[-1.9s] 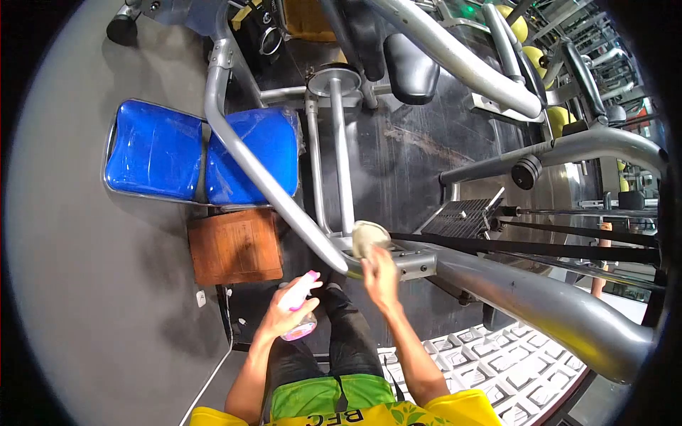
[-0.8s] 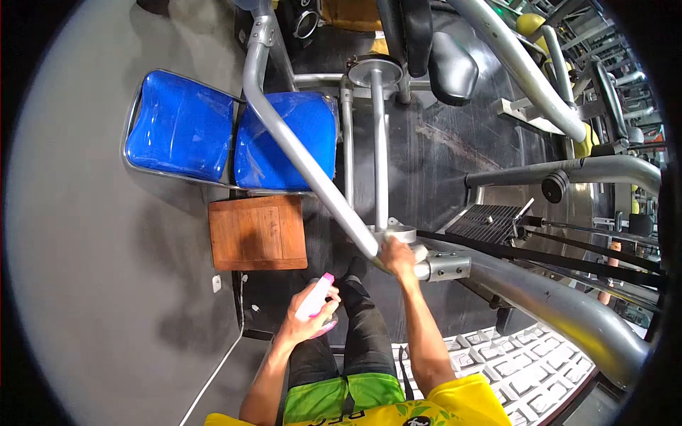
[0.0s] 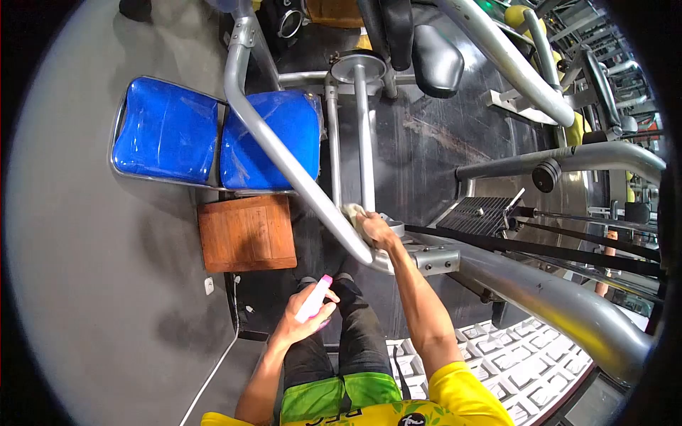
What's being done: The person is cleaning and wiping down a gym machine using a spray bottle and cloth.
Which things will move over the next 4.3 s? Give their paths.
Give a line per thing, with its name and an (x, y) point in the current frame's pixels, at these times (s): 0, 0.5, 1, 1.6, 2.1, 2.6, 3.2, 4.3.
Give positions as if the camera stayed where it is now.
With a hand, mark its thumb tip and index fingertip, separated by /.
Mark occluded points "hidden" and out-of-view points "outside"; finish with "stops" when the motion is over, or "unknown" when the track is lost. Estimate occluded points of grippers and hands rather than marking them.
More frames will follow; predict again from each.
spray bottle with pink nozzle: (313, 300) (308, 296) (295, 301) (293, 315) (363, 318) (360, 305) (343, 313) (336, 357)
beige cleaning cloth: (356, 217) (369, 236) (367, 250) (360, 256) (449, 251) (448, 255) (337, 226) (341, 219)
left hand: (335, 306)/(334, 298) (330, 298)/(328, 291) (317, 307)/(315, 301) (312, 314)/(310, 311) (375, 321)/(372, 316) (371, 306)/(367, 302) (355, 313)/(353, 307) (346, 351)/(340, 348)
right hand: (356, 215)/(357, 216) (371, 241)/(376, 231) (390, 276)/(373, 258) (377, 276)/(366, 270) (461, 261)/(459, 252) (463, 260)/(460, 251) (343, 248)/(327, 228) (354, 253)/(350, 240)

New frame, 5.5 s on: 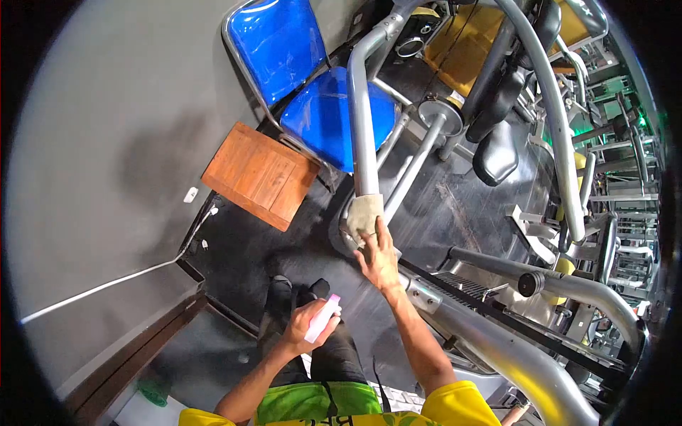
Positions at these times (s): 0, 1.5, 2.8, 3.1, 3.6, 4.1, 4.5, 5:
spray bottle with pink nozzle: (322, 318) (298, 252) (325, 252) (331, 250) (347, 244) (351, 242) (341, 241) (331, 242)
beige cleaning cloth: (363, 216) (363, 143) (381, 237) (373, 174) (380, 238) (373, 188) (376, 178) (364, 219)
left hand: (337, 318)/(335, 312) (317, 256)/(316, 249) (344, 256)/(344, 249) (349, 253)/(349, 246) (364, 246)/(366, 240) (368, 245)/(369, 239) (358, 245)/(360, 239) (350, 245)/(351, 239)
right hand: (360, 251)/(364, 225) (360, 161)/(368, 144) (385, 244)/(386, 247) (374, 184)/(364, 186) (381, 247)/(376, 249) (375, 204)/(374, 198) (378, 193)/(373, 186) (372, 245)/(367, 225)

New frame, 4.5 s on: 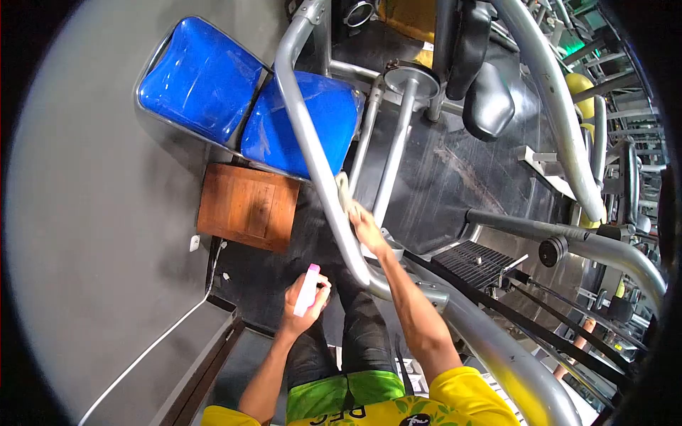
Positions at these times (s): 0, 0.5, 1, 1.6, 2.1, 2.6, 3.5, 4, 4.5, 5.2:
spray bottle with pink nozzle: (307, 291) (298, 293) (270, 304) (259, 317) (269, 322) (282, 325) (276, 328) (287, 330) (264, 320) (269, 317)
beige cleaning cloth: (344, 192) (336, 248) (301, 234) (345, 199) (360, 237) (348, 198) (360, 230) (348, 228) (336, 177) (333, 198)
left hand: (326, 289)/(325, 284) (318, 290)/(316, 285) (286, 299)/(282, 294) (272, 310)/(267, 304) (280, 316)/(275, 311) (294, 321)/(289, 313) (289, 323)/(283, 316) (299, 327)/(295, 320) (280, 316)/(276, 310) (286, 315)/(283, 309)
right hand: (348, 209)/(344, 199) (352, 272)/(340, 254) (312, 252)/(310, 244) (325, 234)/(329, 223) (350, 275)/(351, 272) (337, 232)/(339, 225) (344, 259)/(344, 250) (338, 254)/(342, 247) (317, 204)/(317, 193) (337, 232)/(330, 214)

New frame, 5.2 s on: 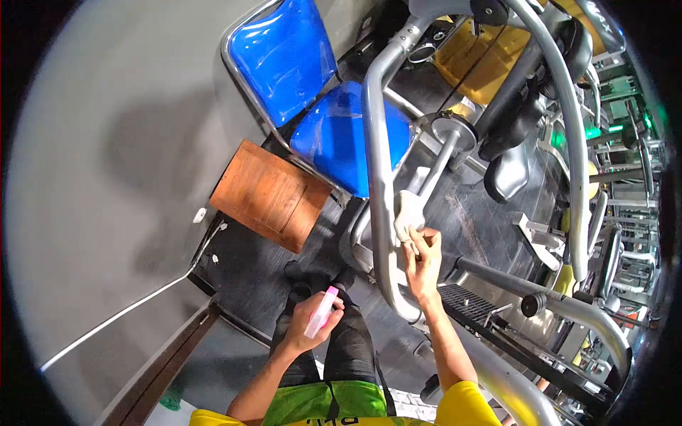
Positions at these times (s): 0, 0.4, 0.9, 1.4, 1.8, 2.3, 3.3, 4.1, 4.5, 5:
spray bottle with pink nozzle: (321, 313) (327, 313) (340, 310) (349, 304) (352, 303) (361, 296) (371, 280) (375, 255) (365, 268) (355, 280)
beige cleaning cloth: (408, 217) (375, 231) (371, 200) (374, 249) (375, 204) (373, 204) (441, 264) (436, 269) (375, 235) (369, 168)
left hand: (340, 313)/(339, 306) (347, 314)/(346, 308) (358, 311)/(358, 305) (367, 306)/(369, 299) (369, 303)/(370, 296) (377, 297)/(379, 282) (390, 287)/(382, 277) (387, 254)/(385, 251) (383, 265)/(379, 262) (372, 275)/(368, 272)
right hand: (401, 247)/(402, 230) (372, 253)/(392, 226) (380, 206)/(389, 187) (387, 257)/(395, 236) (385, 229)/(389, 206) (383, 213)/(392, 196) (451, 268)/(443, 263) (445, 265)/(441, 261) (379, 254)/(378, 233) (380, 185)/(380, 164)

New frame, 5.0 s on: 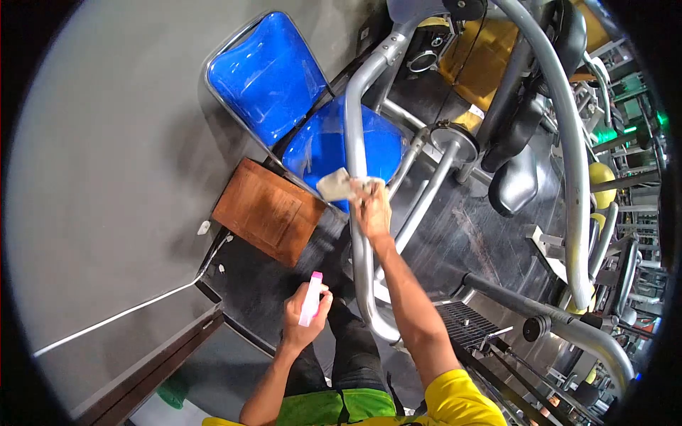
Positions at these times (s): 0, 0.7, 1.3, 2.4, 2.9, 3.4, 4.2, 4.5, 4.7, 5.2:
spray bottle with pink nozzle: (310, 299) (310, 311) (325, 308) (286, 281) (276, 267) (289, 264) (310, 258) (298, 258) stops
beige cleaning cloth: (343, 186) (344, 186) (350, 232) (392, 234) (353, 244) (354, 236) (373, 213) (357, 171) (362, 199) (363, 211)
left hand: (328, 296)/(324, 293) (328, 309)/(326, 303) (345, 306)/(342, 300) (304, 284)/(304, 278) (293, 274)/(293, 266) unknown
right hand: (356, 204)/(353, 182) (358, 206)/(360, 181) (363, 238)/(366, 217) (397, 252)/(402, 250) (383, 246)/(383, 243) (368, 238)/(378, 226) (375, 212)/(368, 219) (365, 164)/(364, 166) (371, 196)/(366, 203) (371, 206)/(365, 214)

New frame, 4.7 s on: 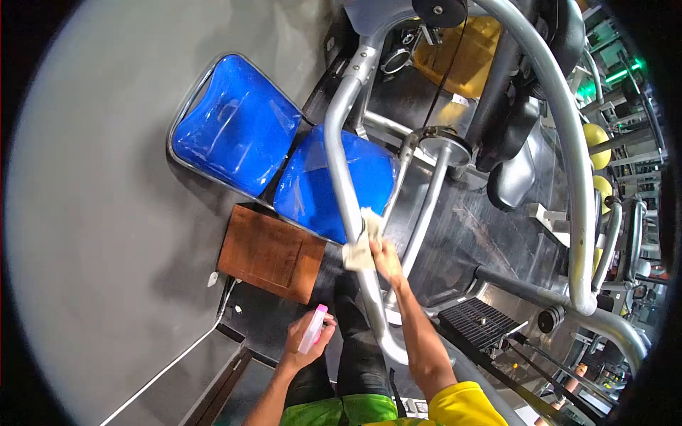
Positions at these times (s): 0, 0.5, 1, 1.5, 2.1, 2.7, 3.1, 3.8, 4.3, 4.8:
spray bottle with pink nozzle: (312, 329) (313, 328) (313, 328) (311, 336) (290, 338) (281, 344) (289, 347) (285, 353) (280, 355) (274, 353)
beige cleaning cloth: (362, 242) (365, 249) (380, 308) (357, 224) (353, 217) (359, 253) (351, 228) (357, 235) (368, 286) (347, 240)
left hand: (333, 328)/(330, 320) (333, 327)/(330, 321) (332, 327)/(330, 320) (329, 335)/(327, 329) (308, 336)/(306, 332) (300, 343)/(297, 337) (306, 348)/(304, 340) (304, 353)/(301, 345) (298, 354)/(295, 346) (292, 351)/(289, 343)
right hand: (370, 239)/(367, 243) (372, 244)/(367, 250) (386, 296)/(377, 300) (368, 217)/(361, 228) (355, 244)/(357, 218) (364, 277)/(358, 254) (350, 247)/(341, 230) (346, 255)/(346, 244) (359, 301)/(361, 296) (350, 263)/(350, 254)

